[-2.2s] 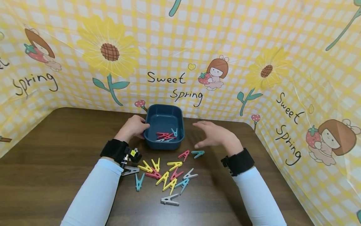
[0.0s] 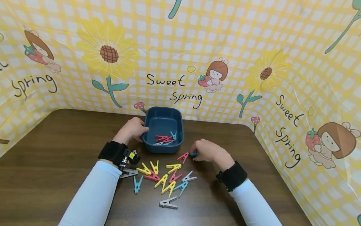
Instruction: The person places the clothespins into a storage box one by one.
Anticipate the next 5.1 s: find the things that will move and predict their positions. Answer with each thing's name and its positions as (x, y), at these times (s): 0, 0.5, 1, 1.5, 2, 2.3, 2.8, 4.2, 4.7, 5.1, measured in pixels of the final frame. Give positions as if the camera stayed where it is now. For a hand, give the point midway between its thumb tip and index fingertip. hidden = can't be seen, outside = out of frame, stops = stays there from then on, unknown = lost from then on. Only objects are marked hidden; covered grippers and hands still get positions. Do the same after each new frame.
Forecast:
teal clothespin: (194, 155) (195, 155) (194, 156) (189, 132) (158, 131) (156, 137) (150, 139) stops
right hand: (188, 157) (187, 157) (188, 158) (180, 134) (155, 131) (150, 133) (151, 130) (183, 151) (185, 171) (186, 178)

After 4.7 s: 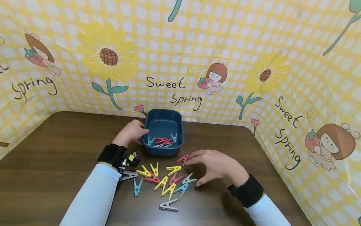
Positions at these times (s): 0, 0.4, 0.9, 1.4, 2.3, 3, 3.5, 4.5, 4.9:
gray clothespin: (188, 180) (188, 180) (189, 179) (190, 178) (189, 162) (161, 130) (154, 133) stops
right hand: (185, 174) (186, 180) (186, 179) (187, 178) (188, 162) (157, 127) (150, 129) (154, 120) (174, 134)

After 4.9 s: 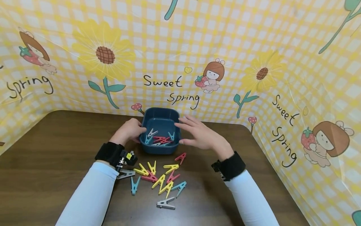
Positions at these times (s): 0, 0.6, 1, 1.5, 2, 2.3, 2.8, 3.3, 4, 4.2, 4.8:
red clothespin: (181, 158) (181, 158) (181, 158) (184, 159) (184, 160) (184, 160) (185, 160) (185, 159) (185, 159) (186, 159) (193, 142)
right hand: (172, 133) (180, 152) (176, 161) (177, 162) (177, 164) (176, 165) (176, 165) (177, 165) (177, 165) (178, 165) (182, 145)

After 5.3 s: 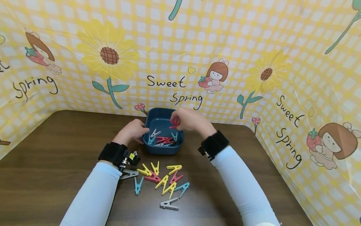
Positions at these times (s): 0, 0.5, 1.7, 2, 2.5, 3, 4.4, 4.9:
red clothespin: (175, 124) (167, 129) (164, 136) stops
yellow clothespin: (174, 169) (174, 169) (174, 169) (174, 169) (174, 169) (174, 169) (188, 164) (188, 165)
right hand: (169, 127) (164, 130) (159, 124) (166, 117) (170, 138) (171, 167) (178, 164) (178, 167)

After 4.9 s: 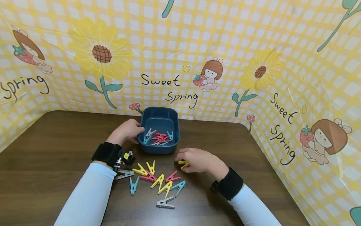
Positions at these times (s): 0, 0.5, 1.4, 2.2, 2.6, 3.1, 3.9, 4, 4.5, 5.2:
yellow clothespin: (184, 164) (183, 164) (183, 164) (172, 131) (162, 124) (161, 128) stops
right hand: (174, 166) (174, 167) (174, 167) (164, 132) (154, 122) (152, 126) (155, 130) (156, 129) (158, 123) (165, 132)

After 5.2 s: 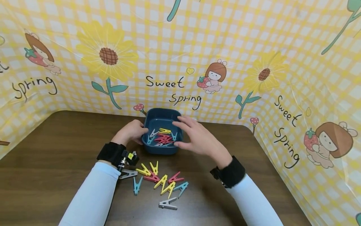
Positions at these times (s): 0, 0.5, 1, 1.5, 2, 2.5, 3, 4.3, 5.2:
red clothespin: (175, 178) (175, 178) (175, 178) (175, 178) (175, 174) (177, 174) (178, 173) (179, 171) (180, 127)
right hand: (169, 133) (173, 161) (169, 170) (170, 173) (172, 172) (173, 175) (174, 174) (175, 172) (175, 128)

